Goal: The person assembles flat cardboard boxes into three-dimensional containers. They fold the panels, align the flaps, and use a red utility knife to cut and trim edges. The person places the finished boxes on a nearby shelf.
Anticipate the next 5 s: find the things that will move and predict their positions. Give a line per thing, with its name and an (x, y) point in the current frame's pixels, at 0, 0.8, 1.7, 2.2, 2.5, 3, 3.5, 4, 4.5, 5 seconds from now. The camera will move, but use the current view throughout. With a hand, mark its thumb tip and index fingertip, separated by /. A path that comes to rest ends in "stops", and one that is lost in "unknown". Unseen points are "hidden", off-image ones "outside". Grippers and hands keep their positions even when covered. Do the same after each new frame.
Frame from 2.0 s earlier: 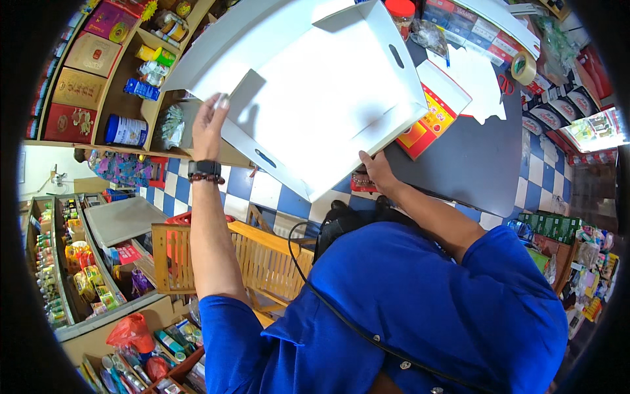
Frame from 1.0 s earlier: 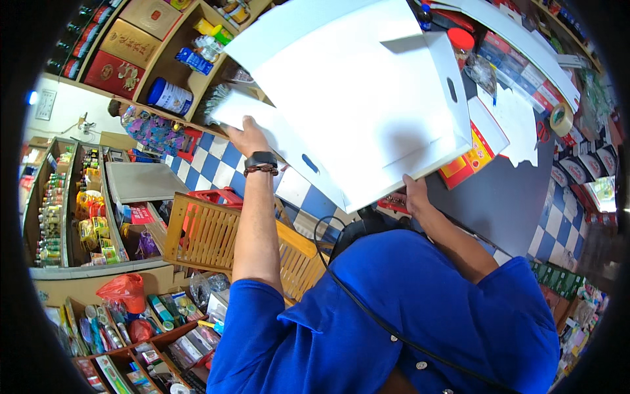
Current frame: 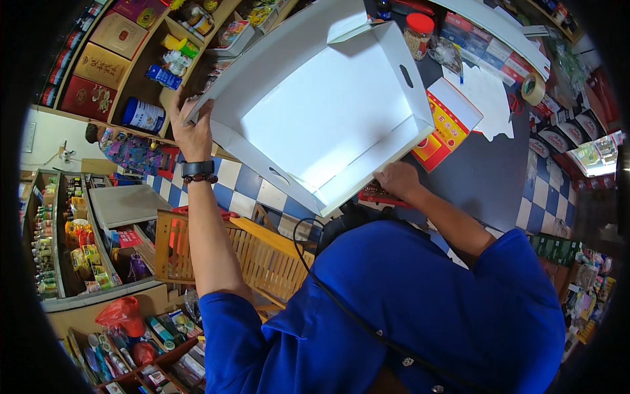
large white cardboard box: (315, 113) (312, 115) (324, 104) (325, 111) (325, 110) (329, 113) (326, 119) (323, 110) (326, 127) (324, 123)
left hand: (210, 102)/(205, 99) (213, 90)/(197, 88) (344, 164)/(347, 136) (345, 160)/(351, 131) (346, 158)/(352, 129) (343, 160)/(350, 127) (341, 144)/(351, 128) (351, 159)/(347, 124) (357, 160)/(354, 127) (361, 161)/(358, 125)
right hand: (372, 172)/(385, 181) (372, 157)/(368, 155) (364, 161)/(364, 157) (365, 170)/(369, 170) (359, 171)/(364, 169) (370, 177)/(366, 173) (372, 173)/(369, 171) (370, 156)/(376, 155) (380, 163)/(380, 164) (381, 158)/(380, 163)

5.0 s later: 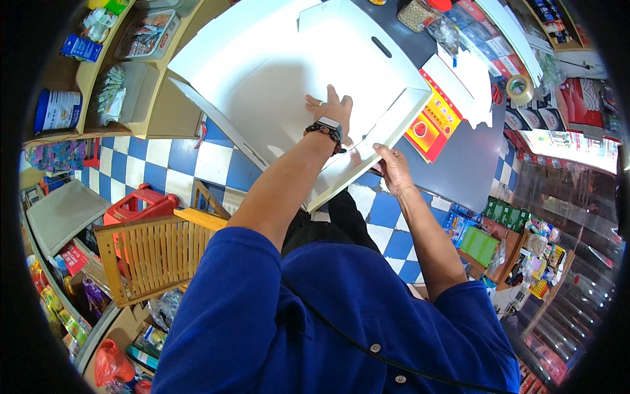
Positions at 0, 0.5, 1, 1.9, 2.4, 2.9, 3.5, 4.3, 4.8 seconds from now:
large white cardboard box: (300, 94) (299, 93) (300, 97) (303, 92) (314, 88) (314, 81) (337, 67) (338, 81) (355, 91)
flattened red and yellow carton: (436, 113) (436, 113) (436, 113) (436, 113) (436, 113) (436, 113) (424, 107) (515, 97) (516, 21)
left hand: (347, 142)/(343, 98) (340, 147)/(347, 101) (341, 149)/(349, 100) (353, 116)/(356, 98) (389, 115)/(390, 113) (358, 100)/(362, 86) (375, 105)/(384, 95) (377, 125)/(381, 113) (376, 163)/(380, 144)
right hand: (376, 144)/(371, 147) (372, 145)/(368, 146) (361, 160)/(358, 158) (376, 145)/(373, 143) (369, 145)/(368, 144) (370, 132)/(372, 126) (423, 137)/(431, 147) (535, 131)/(533, 128) (526, 37)/(521, 35)

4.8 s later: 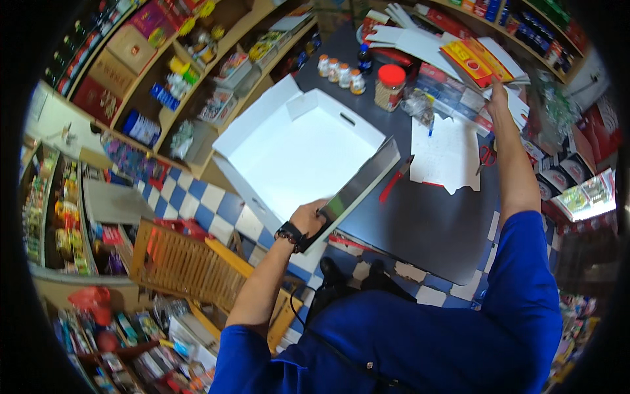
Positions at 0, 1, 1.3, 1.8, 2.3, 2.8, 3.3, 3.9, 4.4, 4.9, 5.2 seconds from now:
large white cardboard box: (305, 163) (317, 182) (319, 179) (319, 179) (328, 181) (321, 184) (315, 179) (319, 181) (323, 175) (323, 183) (320, 179)
thin white cardboard strip: hidden hidden hidden hidden hidden hidden (306, 215) (439, 220) (460, 237) stops
left hand: (323, 218)/(329, 204) (326, 231)/(331, 216) (323, 238)/(334, 228) (338, 268)/(340, 257) (305, 253)/(295, 233) (301, 232)/(299, 227) (313, 225)/(309, 224) (324, 236)/(320, 230) (289, 250)/(277, 247) (287, 259)/(281, 248) (290, 261)/(284, 252)
right hand: (486, 74)/(485, 75) (387, 217)/(382, 199) (379, 197)/(388, 172) (409, 149)/(410, 136) (414, 155)/(411, 139) unknown

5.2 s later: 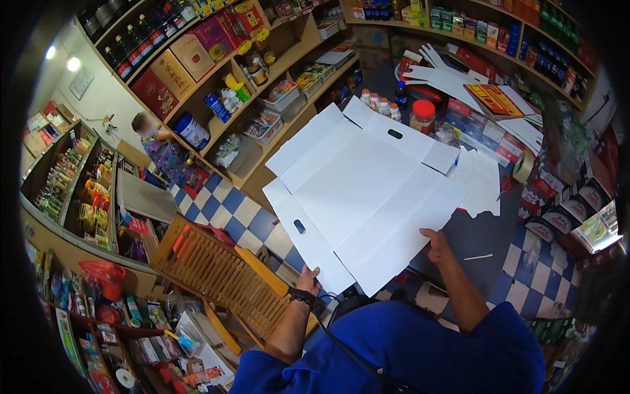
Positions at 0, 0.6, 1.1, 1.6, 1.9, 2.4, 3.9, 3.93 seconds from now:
large white cardboard box: (359, 195) (363, 189) (349, 180) (339, 147) (378, 136) (453, 184) (384, 182) (388, 183)
left hand: (319, 268)/(316, 259) (329, 265)/(328, 258) (313, 249)/(321, 243) (296, 235)/(295, 219) (303, 213)/(303, 192) (359, 186)/(367, 169) (304, 200)/(303, 196) (305, 199)/(303, 195)
right hand: (421, 231)/(418, 223) (433, 215)/(424, 215) (431, 192)/(419, 184) (450, 198)/(437, 185) (497, 215)/(487, 199) (532, 279)/(524, 273) (448, 266)/(443, 269) (448, 272)/(443, 273)

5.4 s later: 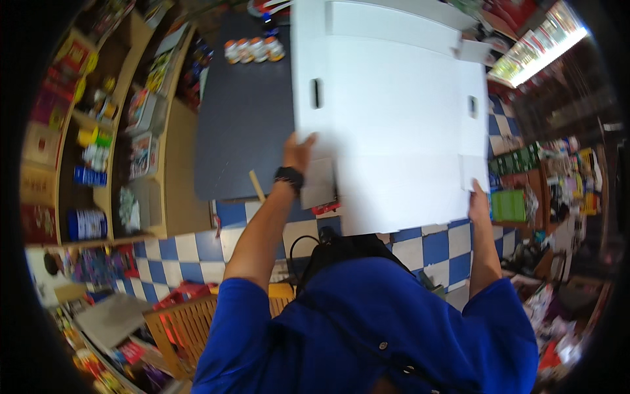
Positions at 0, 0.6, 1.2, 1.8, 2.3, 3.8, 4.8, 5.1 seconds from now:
large white cardboard box: (394, 118) (433, 126) (389, 131) (398, 137) (404, 127) (404, 130) (403, 140) (397, 123)
left hand: (314, 135)/(310, 137) (363, 150)/(359, 143) (311, 139)/(314, 137) (330, 153)/(332, 156) (337, 152)/(339, 152) (332, 155)/(331, 146) (321, 171)/(323, 174) (325, 176)/(328, 172)
right hand: (474, 180)/(466, 178) (494, 209)/(489, 205) (461, 182)/(458, 181) (472, 182)/(468, 188) (485, 176)/(480, 183) (480, 187)/(475, 196) (422, 222)/(409, 208) (434, 170)/(436, 168)

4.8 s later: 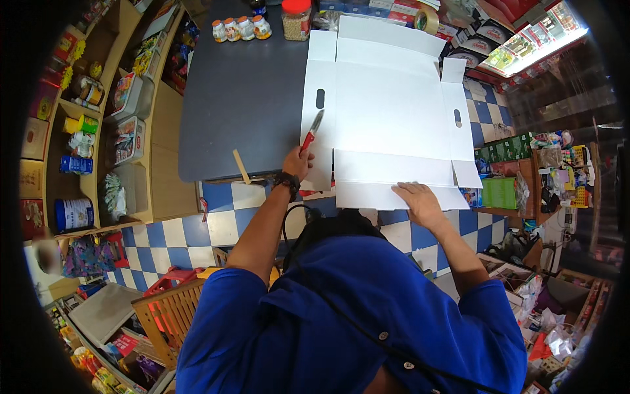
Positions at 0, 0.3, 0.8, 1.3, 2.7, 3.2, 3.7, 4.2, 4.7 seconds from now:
large white cardboard box: (392, 118) (386, 99) (379, 85) (381, 98) (368, 94) (366, 91) (360, 93) (355, 93) (355, 93)
red-handled knife: (311, 133) (321, 141) (324, 148) (323, 164) (319, 167) (319, 173) (318, 182) (324, 171) (332, 164)
left hand: (307, 148)/(309, 152) (310, 154)/(315, 150) (310, 155)/(314, 152) (310, 168)/(308, 166) (309, 175)/(312, 171) (312, 183)/(314, 177) (309, 193)/(310, 186) (317, 185)/(317, 176) (326, 173)/(326, 164)
right hand: (411, 203)/(397, 187) (423, 150)/(426, 148) (409, 109)/(409, 99) (402, 136)/(406, 123) (360, 106)/(362, 91) (356, 106)/(357, 91) (337, 116)/(328, 102) stops

